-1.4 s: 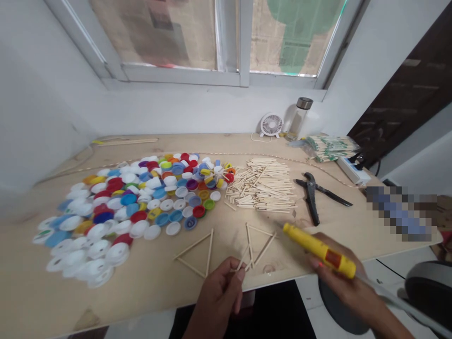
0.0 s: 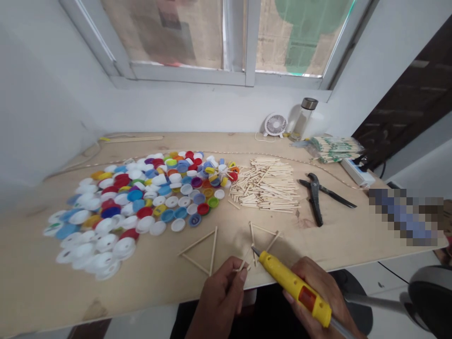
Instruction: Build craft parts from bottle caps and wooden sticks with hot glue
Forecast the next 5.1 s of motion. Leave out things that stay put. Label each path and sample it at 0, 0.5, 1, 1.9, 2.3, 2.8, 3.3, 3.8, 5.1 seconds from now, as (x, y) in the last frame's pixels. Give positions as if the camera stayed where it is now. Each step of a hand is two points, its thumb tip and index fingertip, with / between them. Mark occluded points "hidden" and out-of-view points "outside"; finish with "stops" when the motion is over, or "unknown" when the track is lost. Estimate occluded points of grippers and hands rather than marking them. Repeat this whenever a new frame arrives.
yellow hot glue gun: (294, 288) (294, 285) (295, 286) (300, 275) (297, 300) (293, 298) stops
right hand: (291, 294)/(292, 295) (291, 292)/(294, 294) (292, 294)/(294, 297) (296, 283)/(296, 282) (295, 309)/(296, 305) stops

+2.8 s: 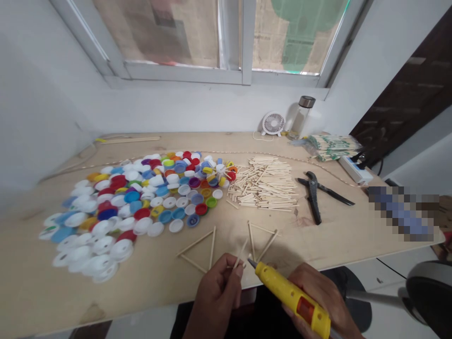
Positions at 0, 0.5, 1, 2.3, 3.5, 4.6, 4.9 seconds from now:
yellow hot glue gun: (291, 297) (290, 297) (290, 296) (291, 295) (330, 199) stops
pair of wooden sticks: (239, 256) (239, 256) (239, 257) (238, 258) (241, 255) (245, 255) (239, 246)
left hand: (247, 261)/(244, 278) (247, 263)/(244, 277) (247, 263)/(243, 275) (244, 266)/(241, 276) (250, 260)/(242, 272) (251, 256)/(244, 264) (245, 247)/(239, 254)
right hand: (291, 306)/(291, 303) (289, 306)/(290, 305) (289, 307)/(293, 306) (291, 306)/(292, 305) (335, 204)/(330, 196) (286, 253)/(278, 249) (285, 240)/(278, 234)

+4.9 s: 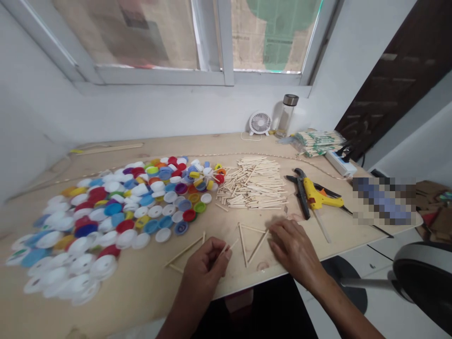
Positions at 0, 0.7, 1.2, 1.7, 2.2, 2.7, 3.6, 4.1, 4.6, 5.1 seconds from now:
pair of wooden sticks: (227, 250) (228, 250) (229, 257) (233, 261) (236, 265) (236, 268) (237, 270) (235, 267) (228, 266) (211, 265)
wooden stick triangle: (251, 240) (250, 241) (252, 243) (250, 244) (251, 243) (250, 244) (250, 243) (250, 243) (244, 244) (232, 247)
left hand: (233, 250)/(228, 257) (233, 253)/(228, 259) (230, 261)/(227, 267) (234, 266)/(230, 273) (232, 272)/(233, 277) (231, 274)/(234, 280) (234, 273)/(237, 279) (230, 269)/(231, 275) (220, 267)/(221, 273) (204, 264)/(204, 269)
right hand: (275, 238)/(268, 232) (270, 235)/(270, 238) (266, 237)/(267, 236) (264, 237)/(266, 236) (264, 237)/(266, 236) (264, 237)/(266, 237) (263, 236)/(265, 235) (263, 235)/(265, 237) (258, 237)/(261, 239) (245, 240)/(249, 240)

